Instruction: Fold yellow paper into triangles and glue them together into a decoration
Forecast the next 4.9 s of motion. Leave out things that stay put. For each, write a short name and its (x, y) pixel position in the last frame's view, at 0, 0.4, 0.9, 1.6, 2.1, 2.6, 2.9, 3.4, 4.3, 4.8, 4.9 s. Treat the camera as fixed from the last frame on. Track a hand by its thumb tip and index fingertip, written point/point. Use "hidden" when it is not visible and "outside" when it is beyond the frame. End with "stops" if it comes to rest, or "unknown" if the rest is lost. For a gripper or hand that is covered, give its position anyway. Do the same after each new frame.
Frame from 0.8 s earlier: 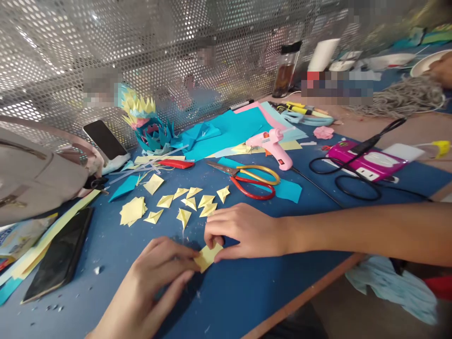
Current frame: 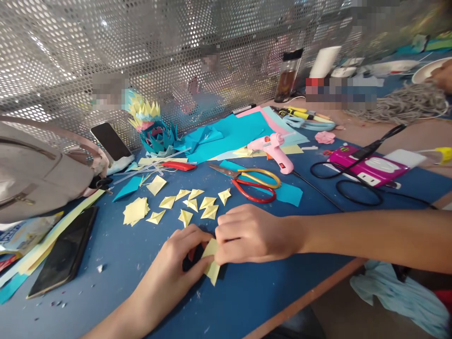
small yellow paper square: (212, 260) (211, 242) (216, 247) (217, 246) (217, 246) (216, 247) (217, 247) (216, 250) (221, 245) (219, 250) (218, 249)
left hand: (210, 250)/(215, 253) (200, 237)/(198, 244) (203, 238)/(207, 243) (199, 264)/(217, 255) (199, 263)/(216, 258) (195, 261)/(212, 256) (196, 267)/(212, 261) (216, 257)/(212, 247) (209, 236)/(207, 218) (210, 240)/(208, 250) (206, 242)/(206, 250)
right hand: (220, 258)/(221, 259) (216, 243)/(218, 244) (217, 232)/(216, 239) (229, 253)/(225, 250) (229, 253)/(226, 251) (224, 252)/(218, 247) (227, 241)/(227, 239) (218, 257)/(223, 239) (219, 250)/(216, 230) (218, 248)/(220, 238) (219, 242)/(224, 238)

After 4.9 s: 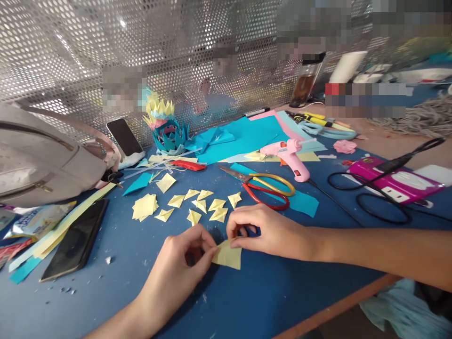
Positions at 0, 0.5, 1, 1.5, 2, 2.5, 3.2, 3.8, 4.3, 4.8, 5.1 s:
small yellow paper square: (227, 254) (233, 257) (233, 254) (232, 253) (233, 255) (229, 257) (222, 253) (217, 253) stops
left hand: (214, 245)/(214, 254) (219, 254)/(230, 257) (225, 262)/(236, 264) (221, 255)/(234, 258) (223, 261)/(234, 261) (205, 279)/(223, 269) (220, 254)/(215, 253) (204, 247)/(204, 252) (202, 261)/(220, 257) (212, 262)/(222, 262) (210, 267)/(218, 267)
right hand: (228, 247)/(233, 244) (242, 246)/(235, 258) (248, 245)/(239, 258) (249, 244)/(239, 259) (248, 247)/(238, 259) (239, 261)/(233, 255) (222, 245)/(230, 245) (225, 245)/(233, 247) (230, 254)/(221, 257) (230, 254)/(219, 256) (235, 259)/(228, 252)

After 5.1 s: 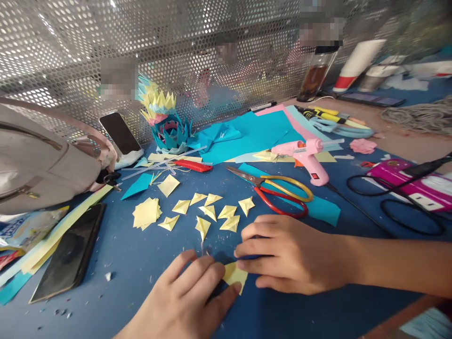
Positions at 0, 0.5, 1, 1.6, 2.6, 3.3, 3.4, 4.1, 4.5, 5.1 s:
small yellow paper square: (235, 276) (230, 277) (233, 274) (228, 276) (235, 272) (228, 270) (227, 272) (234, 276) (232, 279) (238, 280)
left hand: (231, 295)/(235, 288) (225, 305)/(240, 282) (220, 308)/(238, 285) (202, 295)/(234, 284) (196, 287)/(231, 270) (192, 273)/(228, 262) (192, 271)/(226, 261) (198, 278)/(239, 283) (194, 271)/(231, 273) (202, 291)/(242, 280)
right hand: (258, 284)/(246, 271) (241, 289)/(223, 270) (260, 276)/(241, 265) (231, 264)/(238, 260) (239, 255)/(249, 264) (243, 258)/(267, 272) (243, 265)/(267, 277) (241, 260)/(269, 263) (243, 271)/(268, 273) (240, 258)/(256, 264)

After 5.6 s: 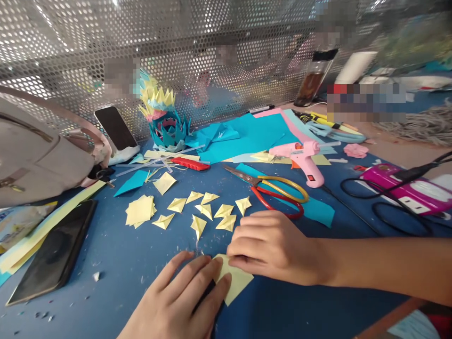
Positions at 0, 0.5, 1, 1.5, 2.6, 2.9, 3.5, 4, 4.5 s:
left hand: (211, 298)/(230, 279) (214, 294)/(230, 277) (214, 293)/(231, 272) (208, 293)/(227, 271) (208, 311)/(222, 284) (214, 308)/(223, 281) unknown
right hand: (228, 259)/(235, 256) (230, 260)/(234, 263) (230, 259)/(229, 263) (227, 270)/(221, 257) (237, 268)/(248, 268) (241, 269)/(239, 269) (240, 267)/(236, 268) (238, 273)/(223, 263) (243, 279)/(230, 271)

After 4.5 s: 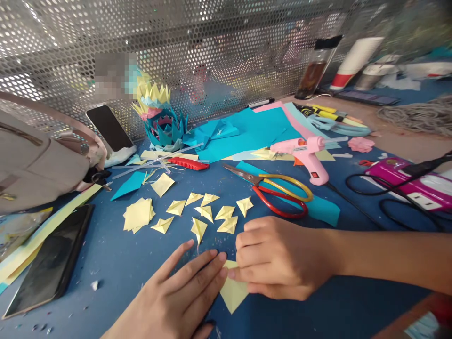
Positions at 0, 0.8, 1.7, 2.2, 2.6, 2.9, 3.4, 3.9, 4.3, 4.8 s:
small yellow paper square: (234, 286) (233, 284) (230, 285) (231, 282) (233, 279) (232, 278) (231, 276) (232, 278) (232, 279) (236, 286)
left hand: (211, 307)/(229, 274) (218, 320)/(233, 283) outside/(240, 287) (224, 317)/(240, 284) (226, 315)/(241, 286) (225, 314)/(238, 283) (226, 309)/(245, 284) (218, 306)/(244, 288) (223, 317)/(246, 292) (212, 307)/(225, 286)
right hand: (246, 287)/(232, 277) (245, 280)/(243, 276) (227, 276)/(232, 274) (227, 269)/(235, 262) (248, 286)/(240, 273) (239, 274)/(245, 269) (253, 298)/(246, 279) (251, 279)/(243, 266) (251, 279)/(239, 266) (248, 284)/(260, 277)

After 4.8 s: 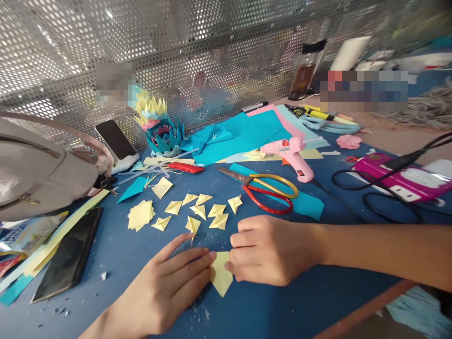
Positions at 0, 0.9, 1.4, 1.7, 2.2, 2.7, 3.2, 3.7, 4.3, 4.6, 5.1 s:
small yellow paper square: (222, 272) (221, 273) (217, 264) (216, 263) (216, 260) (215, 257) (218, 259) (220, 264) (220, 264) (217, 263) (215, 258)
left hand: (199, 287)/(214, 273) (207, 310)/(215, 285) (212, 289)/(216, 280) (210, 288)/(216, 275) (201, 277)/(215, 273) unknown
right hand: (232, 270)/(245, 265) (232, 284)/(250, 278) (226, 273)/(237, 271) (228, 265)/(231, 264) (228, 260)/(229, 261) (225, 256)/(228, 262) (227, 254)/(221, 256) (222, 249)/(224, 258) (226, 256)/(222, 259) (228, 256)/(210, 254) (227, 243)/(214, 245)

